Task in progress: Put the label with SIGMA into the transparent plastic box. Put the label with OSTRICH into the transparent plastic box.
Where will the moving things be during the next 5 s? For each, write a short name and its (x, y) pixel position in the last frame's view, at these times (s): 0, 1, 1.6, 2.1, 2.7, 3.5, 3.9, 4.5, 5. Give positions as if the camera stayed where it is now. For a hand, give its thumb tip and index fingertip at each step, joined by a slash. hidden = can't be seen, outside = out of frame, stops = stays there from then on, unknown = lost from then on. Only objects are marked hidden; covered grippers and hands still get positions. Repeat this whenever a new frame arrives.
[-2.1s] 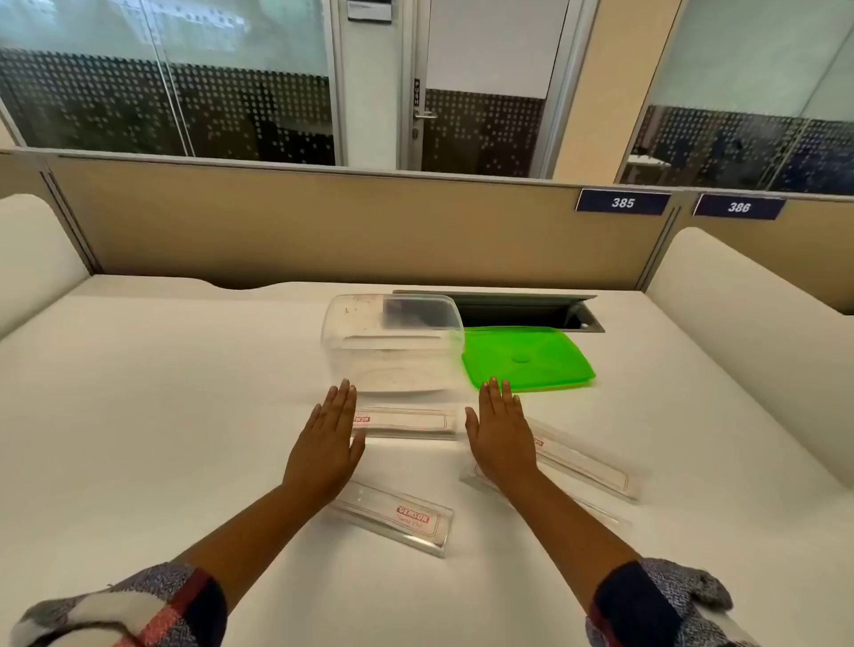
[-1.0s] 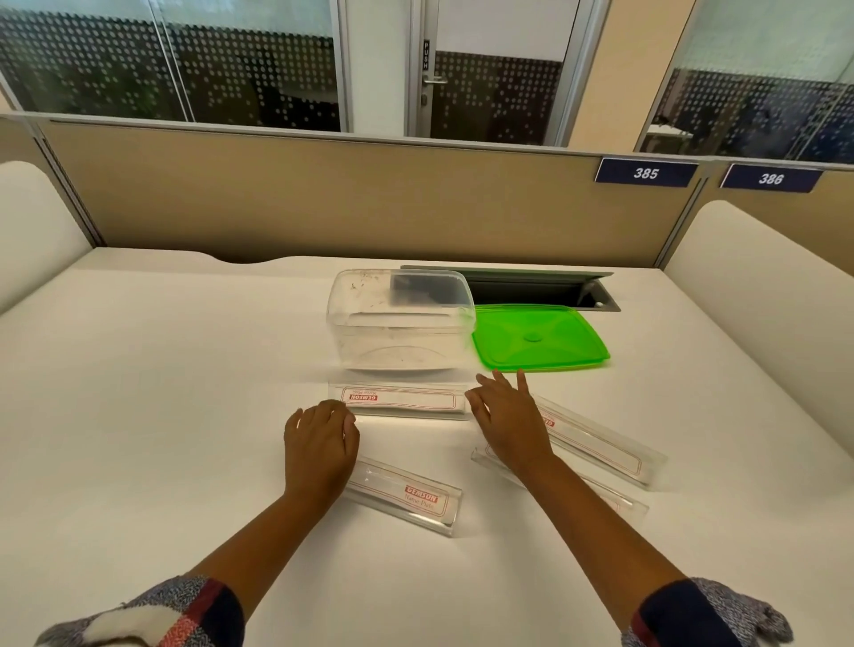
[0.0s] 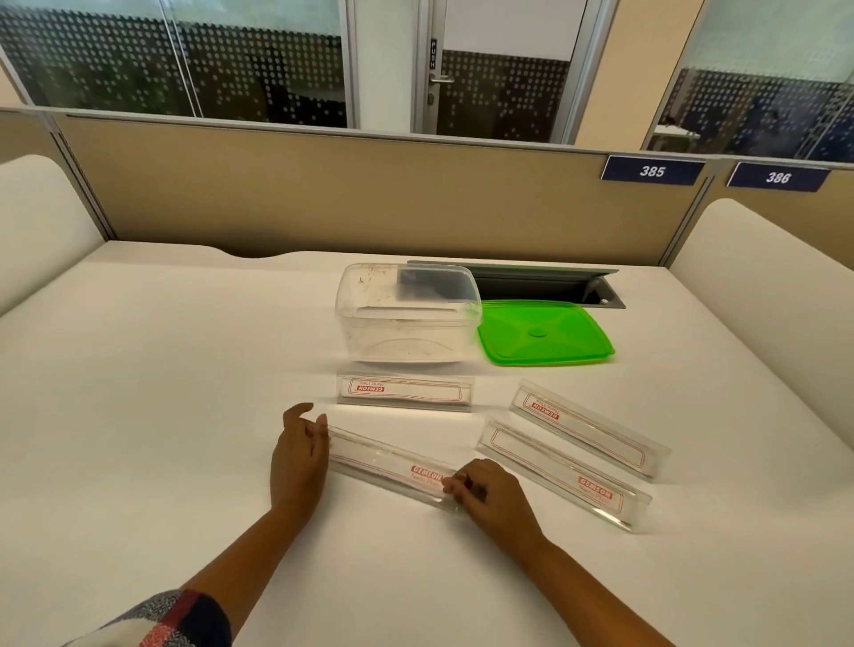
clear label holder marked SIGMA: (392, 466) (402, 391) (410, 291) (414, 280) (413, 296) (417, 311) stops
left hand: (319, 419)/(312, 410) (319, 374)/(328, 393) (338, 268)/(344, 282) (348, 271)/(350, 280) (376, 274)/(371, 287) (379, 287)/(375, 294) (382, 272)/(375, 263) (388, 359)/(390, 329) (377, 433)/(384, 411)
right hand: (444, 479)/(452, 492) (478, 384)/(481, 385) (487, 277)/(486, 275) (484, 275)/(473, 269) (469, 289)/(459, 280) (461, 289)/(461, 291) (459, 277)/(463, 286) (478, 353)/(478, 336) (490, 419)/(500, 413)

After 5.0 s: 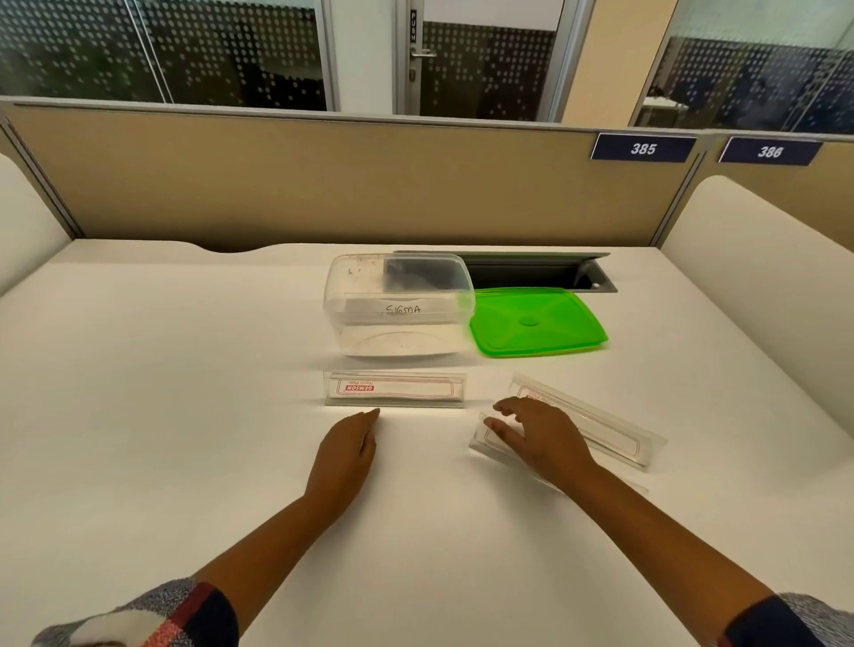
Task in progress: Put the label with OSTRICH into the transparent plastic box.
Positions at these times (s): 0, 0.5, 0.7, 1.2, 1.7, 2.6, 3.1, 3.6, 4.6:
clear label holder marked OSTRICH: (523, 456) (546, 456) (546, 458) (493, 439) (474, 412) (422, 347) (413, 294) (405, 280) (406, 298)
left hand: (368, 434)/(374, 410) (376, 451)/(378, 439) (376, 451)/(379, 438) (402, 421)/(402, 390) (419, 394)/(421, 408) (342, 321)/(354, 333) (329, 278)/(339, 286) (332, 271)/(336, 268) (333, 287)/(332, 293)
right hand: (484, 418)/(493, 409) (485, 424)/(489, 414) (487, 417)/(486, 406) (453, 376)/(445, 376) (429, 362)/(422, 369) (482, 331)/(477, 328) (484, 279)/(485, 272) (468, 265)/(469, 263) (486, 254)/(467, 278)

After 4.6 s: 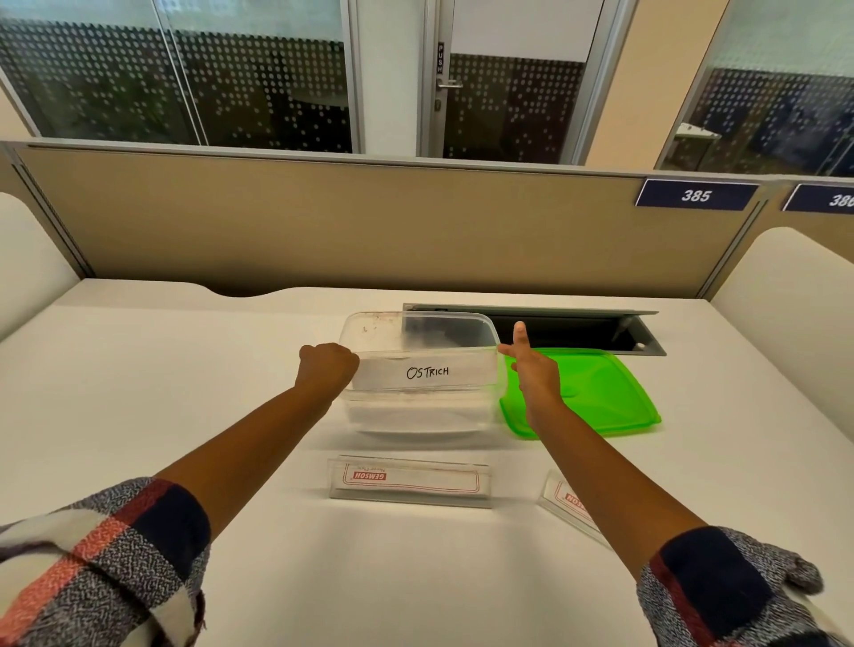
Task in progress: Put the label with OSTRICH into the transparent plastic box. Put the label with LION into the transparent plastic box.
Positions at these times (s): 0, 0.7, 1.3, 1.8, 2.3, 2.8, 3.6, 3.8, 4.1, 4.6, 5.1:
clear label holder marked OSTRICH: (427, 371) (421, 410) stops
clear label holder marked LION: (411, 480) (411, 480) (411, 480) (411, 480) (411, 480) (411, 480) (403, 491) (405, 500) (403, 484) (410, 471) (416, 445)
left hand: (344, 356)/(342, 361) (373, 369)/(348, 371) (354, 373)/(343, 362) (320, 486)/(311, 461) (312, 536)/(305, 503) (331, 531)/(324, 498) (314, 519)/(318, 500) (318, 506)/(321, 499) (310, 471)/(319, 468) (315, 470)/(321, 475) (325, 459)/(328, 445)
right hand: (521, 323)/(497, 346) (484, 348)/(505, 352) (489, 369)/(493, 360) (480, 482)/(478, 452) (477, 533)/(480, 487) (483, 508)/(497, 469) (491, 509)/(488, 504) (492, 500)/(492, 495) (492, 472)/(490, 464) (499, 450)/(516, 442) (499, 453)/(516, 423)

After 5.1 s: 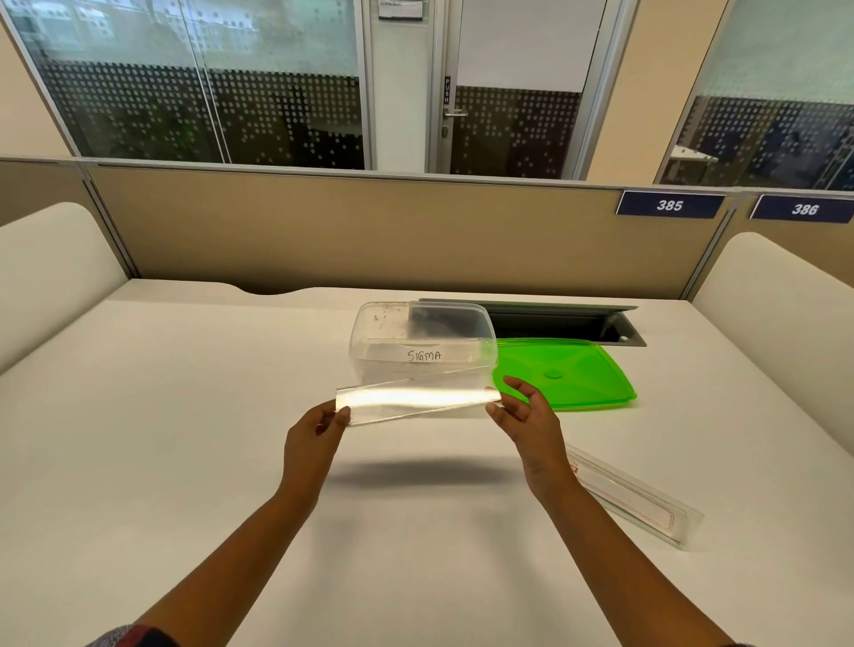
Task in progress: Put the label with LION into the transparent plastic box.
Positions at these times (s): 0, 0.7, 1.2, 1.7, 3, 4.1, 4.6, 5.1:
clear label holder marked LION: (418, 398) (423, 324) (426, 334) (423, 340) (421, 380) stops
left hand: (343, 408)/(345, 400) (350, 311)/(361, 312) (353, 319)/(359, 322) (351, 317)/(355, 336) (379, 337)/(356, 339) (417, 472)/(401, 453) (415, 486)/(398, 445) (413, 490)/(398, 441)
right hand: (487, 405)/(502, 382) (489, 323)/(500, 315) (485, 320)/(496, 319) (485, 321)/(489, 328) (480, 350)/(483, 352) (462, 453)/(458, 432) (457, 490)/(458, 482) (452, 487)/(465, 458)

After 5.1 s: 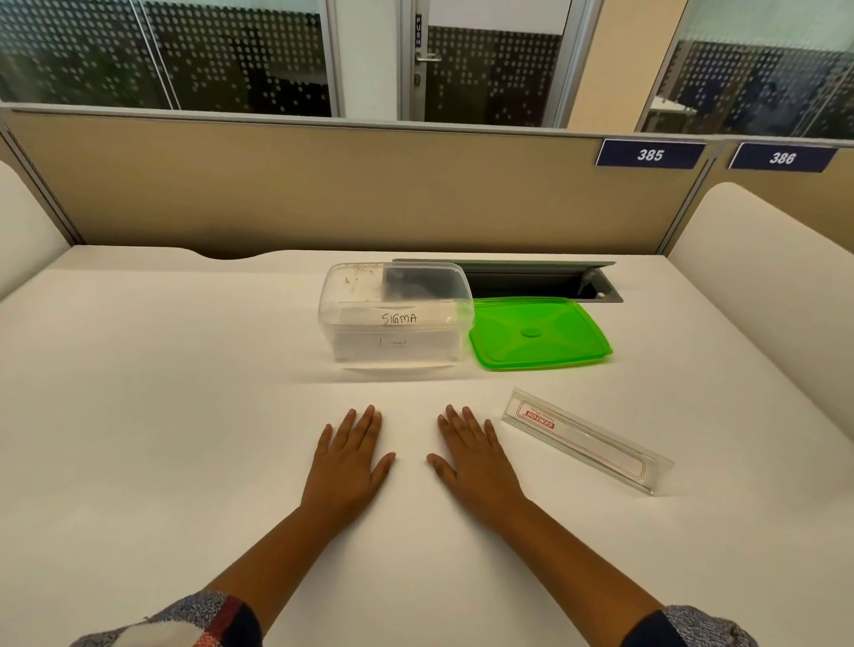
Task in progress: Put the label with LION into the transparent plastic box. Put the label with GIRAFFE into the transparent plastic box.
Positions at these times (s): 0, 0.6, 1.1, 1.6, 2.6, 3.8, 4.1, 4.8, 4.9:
clear label holder marked GIRAFFE: (587, 440) (587, 440) (587, 441) (524, 426) (441, 409) (410, 282) (401, 281) (402, 298) (400, 298)
left hand: (389, 454)/(374, 406) (388, 454)/(374, 408) (388, 455)/(377, 408) (417, 409)/(420, 393) (379, 387)/(388, 389) (332, 283)/(331, 274) (329, 277)/(331, 269) (342, 300)/(344, 295) (346, 301)/(342, 295)
right hand: (429, 449)/(443, 419) (510, 406)/(525, 403) (532, 432)/(517, 410) (450, 405)/(437, 397) (451, 381)/(457, 383) (477, 268)/(487, 268) (465, 267)/(473, 271) (466, 282)/(463, 281) (466, 286)/(459, 285)

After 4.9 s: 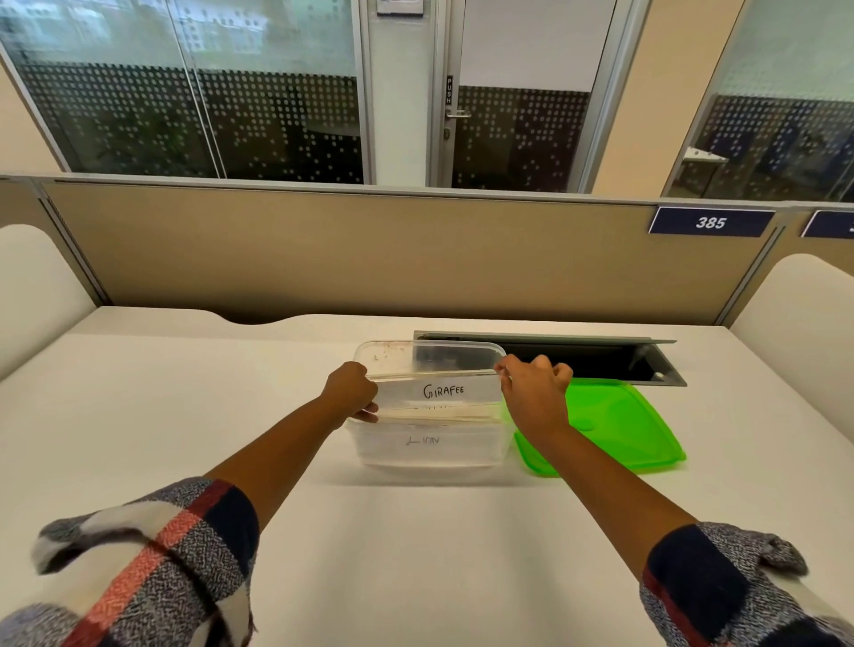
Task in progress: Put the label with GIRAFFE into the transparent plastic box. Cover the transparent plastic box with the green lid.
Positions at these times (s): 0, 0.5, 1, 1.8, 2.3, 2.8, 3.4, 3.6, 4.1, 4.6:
green plastic lid: (596, 426) (596, 426) (596, 426) (596, 426) (596, 426) (596, 426) (608, 473) (629, 487) (627, 536) (522, 512)
left hand: (374, 390)/(370, 380) (376, 393)/(371, 383) (381, 383)/(381, 357) (395, 580)/(395, 538) (371, 552)/(370, 530) (373, 569)/(371, 529) (373, 569)/(370, 529) (377, 565)/(374, 528) (419, 530)/(413, 479) (401, 492)/(403, 489)
right hand: (511, 374)/(503, 372) (499, 375)/(496, 368) (487, 384)/(490, 375) (459, 546)/(459, 509) (468, 546)/(471, 533) (527, 519)/(541, 476) (568, 552)/(551, 528) (570, 541)/(542, 505) (525, 485)/(498, 461) (452, 477)/(443, 459)

